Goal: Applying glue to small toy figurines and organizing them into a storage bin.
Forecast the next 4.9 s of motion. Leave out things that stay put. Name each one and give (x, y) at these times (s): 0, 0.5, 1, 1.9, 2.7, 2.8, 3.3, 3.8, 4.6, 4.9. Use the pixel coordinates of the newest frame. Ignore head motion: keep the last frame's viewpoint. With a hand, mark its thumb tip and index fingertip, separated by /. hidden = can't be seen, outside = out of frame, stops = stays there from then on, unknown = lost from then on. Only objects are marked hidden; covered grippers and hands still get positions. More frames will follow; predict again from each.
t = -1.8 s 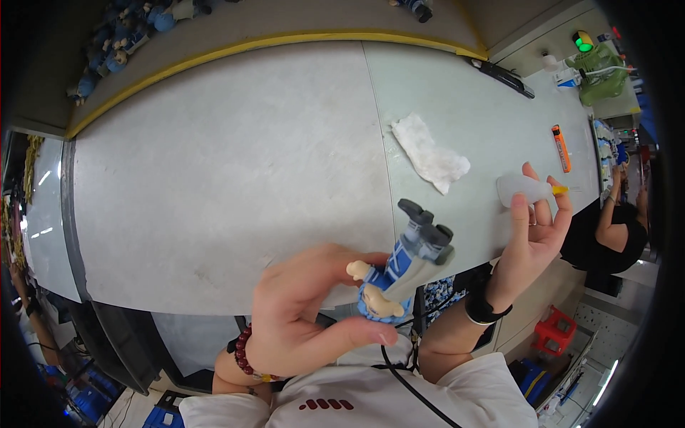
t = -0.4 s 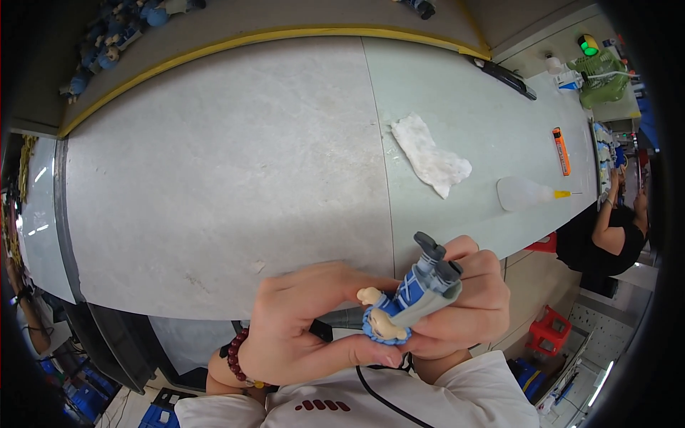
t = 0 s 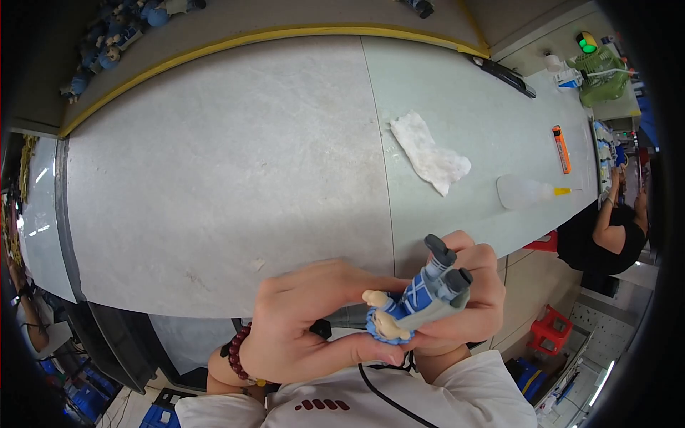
white glue bottle with yellow nozzle: (522, 192) (522, 192) (522, 192) (523, 196) (525, 189) (526, 190) (526, 192) (527, 190) (524, 209) (519, 214)
blue toy figurine: (417, 296) (416, 302) (419, 295) (372, 418) hidden hidden hidden hidden hidden hidden
blue toy figurine: hidden hidden hidden hidden hidden hidden hidden hidden (172, 7) outside
left hand: (401, 352)/(399, 286) (402, 360)/(389, 292) (402, 345)/(398, 280) (346, 416)/(359, 395) (142, 281)/(140, 279) (142, 277)/(140, 275) (145, 269)/(143, 265) (135, 281)/(133, 274) (186, 15)/outside (184, 1)/outside
right hand: (388, 333)/(415, 323) (392, 320)/(412, 331) (409, 312)/(431, 315) (523, 189)/(522, 172) (521, 181)/(522, 166) (522, 182)/(522, 167) (522, 184)/(523, 169) (523, 181)/(526, 166) (523, 206)/(532, 182) (514, 209)/(526, 185)

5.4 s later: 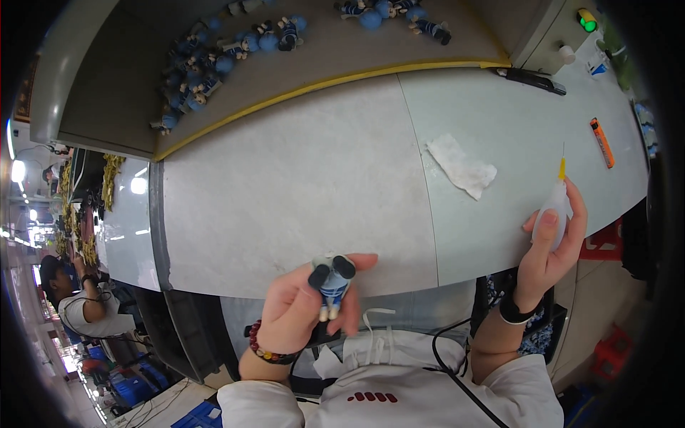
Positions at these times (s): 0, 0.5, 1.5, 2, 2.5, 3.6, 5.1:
white glue bottle with yellow nozzle: (551, 214) (560, 232) (494, 317) (507, 311) (545, 296) (532, 306) (487, 335)
blue toy figurine: (333, 287) (380, 269) (396, 256) (399, 253) (351, 253) (385, 254) (406, 266)
left hand: (322, 290)/(360, 265) (396, 296)/(407, 249) (395, 317)/(404, 235) (394, 313)/(403, 248) (369, 295)/(369, 238) (383, 319)/(401, 242) (414, 319)/(401, 268)
right hand: (553, 209)/(563, 183) (561, 221)/(573, 196) (509, 378)/(480, 296) (537, 356)/(494, 296) (585, 320)/(548, 275) (576, 340)/(527, 299) (479, 399)/(474, 302)

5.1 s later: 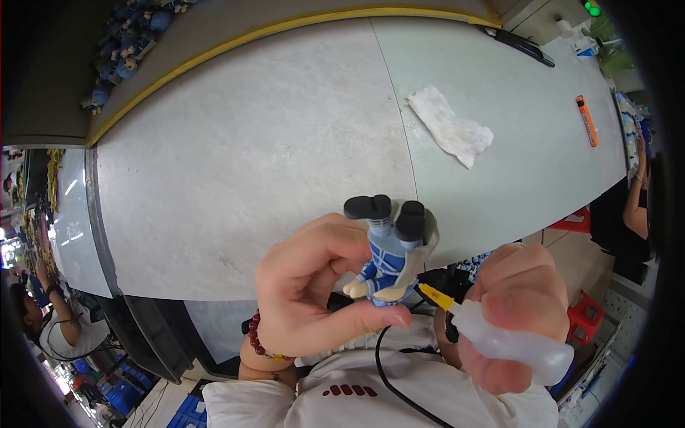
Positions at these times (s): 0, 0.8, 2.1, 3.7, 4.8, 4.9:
white glue bottle with yellow nozzle: (508, 342) (536, 171) stops
blue toy figurine: (392, 255) (424, 265) (438, 276) (441, 280) (440, 282) (437, 291)
left hand: (407, 319)/(385, 258) (403, 336)/(404, 265) (411, 336)/(416, 267) (412, 339)/(419, 270) (404, 294)/(400, 260) (404, 293)/(402, 265)
right hand: (502, 413)/(489, 302) (510, 290)/(567, 261) (414, 297)/(434, 305) (427, 306)/(438, 305) (580, 248)/(603, 210) (558, 204)/(593, 174)

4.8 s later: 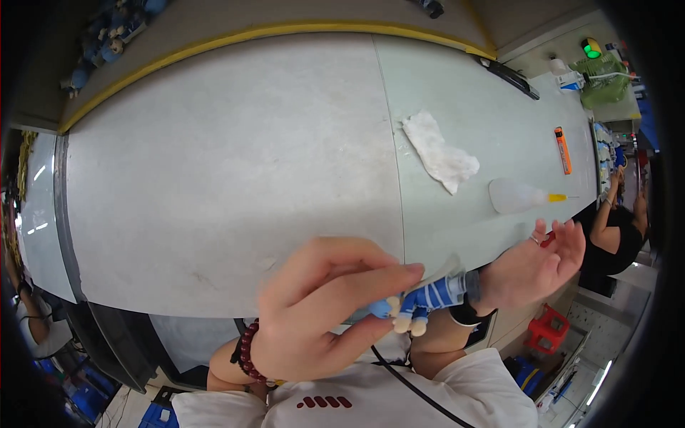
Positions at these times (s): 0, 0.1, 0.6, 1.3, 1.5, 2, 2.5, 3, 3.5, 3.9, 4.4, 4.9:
white glue bottle with yellow nozzle: (516, 197) (516, 197) (518, 188) (511, 183) (515, 181) (513, 180) (508, 184) (518, 197) (514, 198) (511, 201) (507, 204) (505, 208)
blue toy figurine: (426, 297) (424, 307) (331, 408) hidden hidden hidden hidden hidden hidden hidden hidden hidden
blue toy figurine: (75, 81) (75, 81) (75, 81) (75, 81) (75, 81) (75, 81) (75, 81) (71, 78) (84, 195) (178, 349) hidden hidden
pile of blue toy figurines: (112, 32) (112, 32) (112, 32) (112, 32) (112, 32) (112, 32) (112, 32) (112, 32) (112, 32) (112, 32) (112, 32) outside
left hand: (389, 310)/(388, 277) (390, 308)/(390, 281) (328, 425)/(346, 388) (143, 285)/(134, 284) (145, 281)/(139, 278) (147, 279)/(140, 277) (99, 303)/(95, 302) (68, 91)/(73, 56) (84, 216)/(90, 197) (191, 410)/(191, 334) (88, 25)/(89, 26) outside
right hand: (555, 265)/(576, 230) (535, 225)/(569, 198) (515, 188)/(537, 161) (522, 174)/(521, 153) (523, 174)/(524, 153) (523, 172)/(522, 149) (509, 180)/(512, 160) (505, 191)/(511, 175) (500, 195)/(508, 177) (496, 198)/(504, 180) (490, 198)/(502, 181) (487, 202)/(505, 186)

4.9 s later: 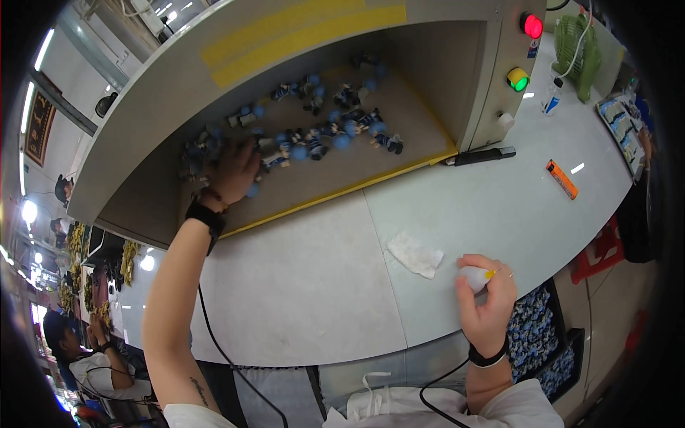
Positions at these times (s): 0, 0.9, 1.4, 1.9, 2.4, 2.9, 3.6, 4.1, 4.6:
pile of blue toy figurines: (294, 134) (312, 127) (309, 129) (318, 121) (325, 120) (322, 127) (341, 115) (345, 118) (345, 120)
left hand: (255, 159)/(250, 144) (238, 139)/(238, 123) (229, 152)/(221, 132) (303, 146)/(290, 113) (311, 147)/(309, 125) (263, 131)/(251, 114) (296, 176)/(284, 137) (300, 122)/(294, 99) (302, 115)/(289, 99)
right hand: (464, 278)/(472, 262) (468, 283)/(474, 266) (464, 284)/(469, 267) stops

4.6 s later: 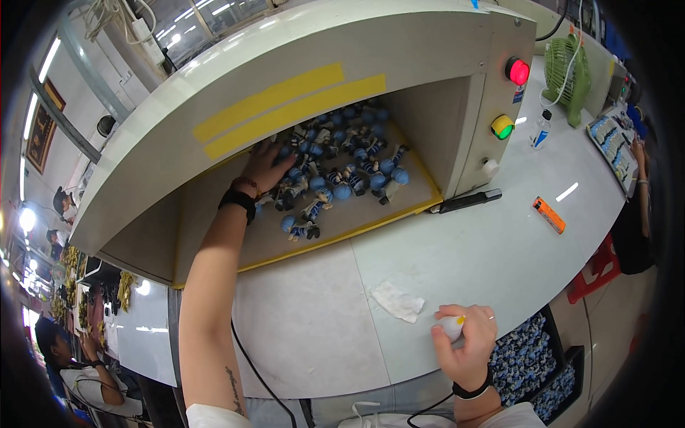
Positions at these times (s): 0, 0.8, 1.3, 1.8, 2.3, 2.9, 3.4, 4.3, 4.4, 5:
pile of blue toy figurines: (334, 166) (343, 161) (342, 165) (335, 163) (340, 163) (338, 157) (339, 158) (348, 159) stops
left hand: (294, 159)/(282, 141) (325, 184)/(334, 160) (337, 166)/(334, 140) (357, 180)/(350, 149) (314, 240)/(292, 174) (305, 189)/(275, 146) (292, 170)/(274, 161) (304, 159)/(299, 135) (309, 158)/(321, 136) (320, 149)/(316, 127)

